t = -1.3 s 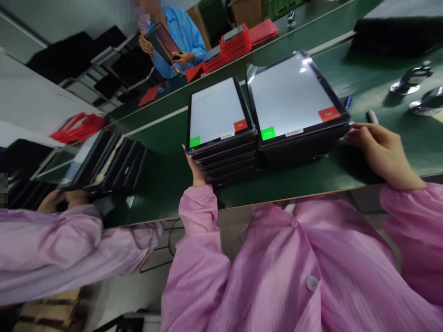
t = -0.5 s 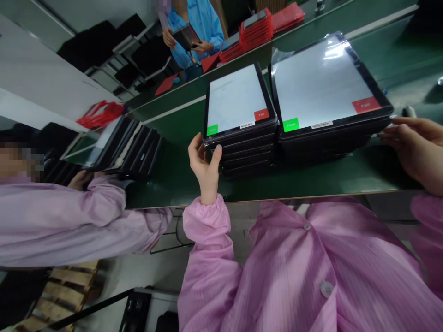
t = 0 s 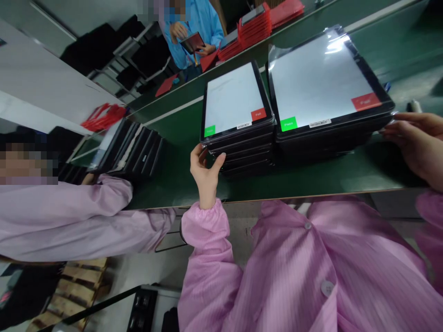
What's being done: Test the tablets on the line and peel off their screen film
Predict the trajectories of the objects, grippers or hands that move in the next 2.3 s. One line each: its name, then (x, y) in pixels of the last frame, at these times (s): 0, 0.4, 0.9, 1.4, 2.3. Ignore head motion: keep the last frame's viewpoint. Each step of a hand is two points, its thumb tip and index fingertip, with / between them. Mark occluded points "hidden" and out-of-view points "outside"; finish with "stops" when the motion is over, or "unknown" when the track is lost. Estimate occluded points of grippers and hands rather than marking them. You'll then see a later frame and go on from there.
left hand: (224, 153)/(203, 144) (226, 159)/(203, 148) (229, 167)/(206, 154) (234, 173)/(212, 159) (239, 179)/(215, 156)
right hand: (385, 128)/(391, 119) (383, 129)/(390, 118) (383, 130)/(390, 119) (393, 128)/(402, 119) (345, 134)/(415, 67)

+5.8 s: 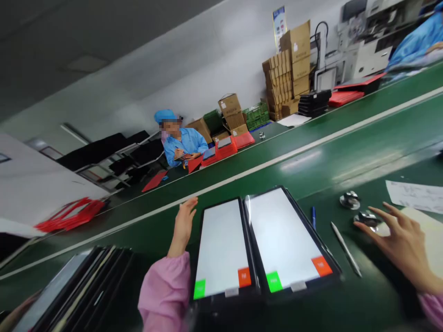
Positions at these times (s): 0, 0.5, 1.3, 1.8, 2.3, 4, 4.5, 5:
clear screen film: (222, 249) (222, 249) hidden hidden hidden (215, 224) (204, 196) (202, 209)
left hand: (192, 199)/(200, 199) (217, 200)/(223, 213) (255, 236)/(255, 219) unknown
right hand: (356, 220)/(360, 207) (242, 204)/(248, 200) (281, 207)/(279, 215) unknown

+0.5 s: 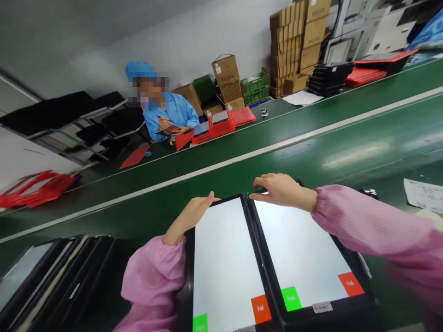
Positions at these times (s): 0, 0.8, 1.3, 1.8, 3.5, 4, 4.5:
clear screen film: (225, 266) hidden hidden hidden (213, 217) (202, 187) (200, 200)
clear screen film: (305, 251) (305, 251) (305, 251) (298, 243) hidden hidden hidden
left hand: (218, 191)/(222, 203) (273, 245)/(271, 222) unknown
right hand: (249, 196)/(254, 190) (306, 209)/(302, 217) unknown

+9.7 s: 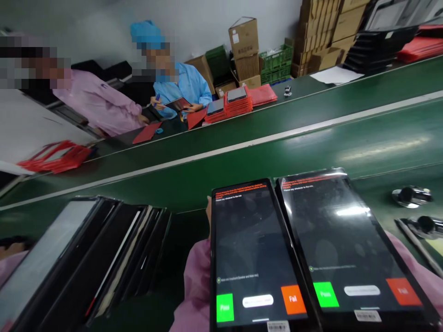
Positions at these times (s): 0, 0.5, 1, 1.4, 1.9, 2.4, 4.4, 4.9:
black tablet: hidden (253, 258) (253, 258) (253, 258) (253, 258) (253, 258) (248, 249) (243, 202)

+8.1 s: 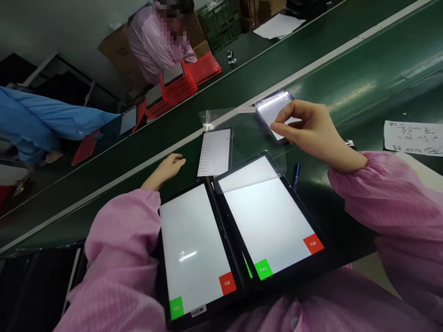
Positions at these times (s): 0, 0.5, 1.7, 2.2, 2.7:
clear screen film: (195, 251) (195, 251) hidden (141, 312) (171, 254)
left hand: (189, 160)/(190, 159) (207, 159)/(214, 167) unknown
right hand: (267, 129)/(278, 129) (277, 147)/(294, 141) unknown

